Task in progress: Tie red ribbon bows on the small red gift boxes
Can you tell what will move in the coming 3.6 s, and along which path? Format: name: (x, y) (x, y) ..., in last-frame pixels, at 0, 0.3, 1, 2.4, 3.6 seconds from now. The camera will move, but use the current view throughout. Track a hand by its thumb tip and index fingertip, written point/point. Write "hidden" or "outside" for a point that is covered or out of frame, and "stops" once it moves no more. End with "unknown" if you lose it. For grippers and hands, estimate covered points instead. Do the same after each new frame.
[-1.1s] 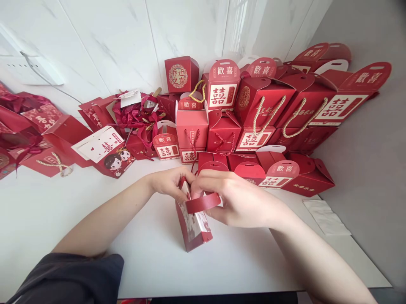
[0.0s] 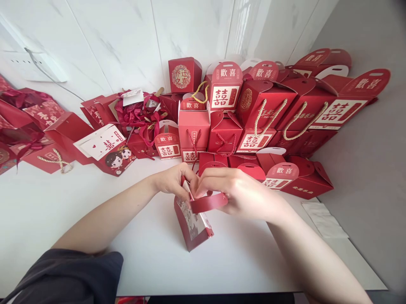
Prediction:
small red gift box with printed front and red strap handle: (193, 220) (194, 220) (191, 218) (195, 213) (195, 210)
left hand: (187, 213)/(193, 201) (187, 212)/(192, 202) (181, 205)/(188, 194) (191, 197)/(192, 182) (192, 203)/(195, 192)
right hand: (210, 197)/(200, 203) (213, 203)/(205, 207) (220, 190)/(208, 187) (206, 179)/(201, 183) (206, 190)/(203, 193)

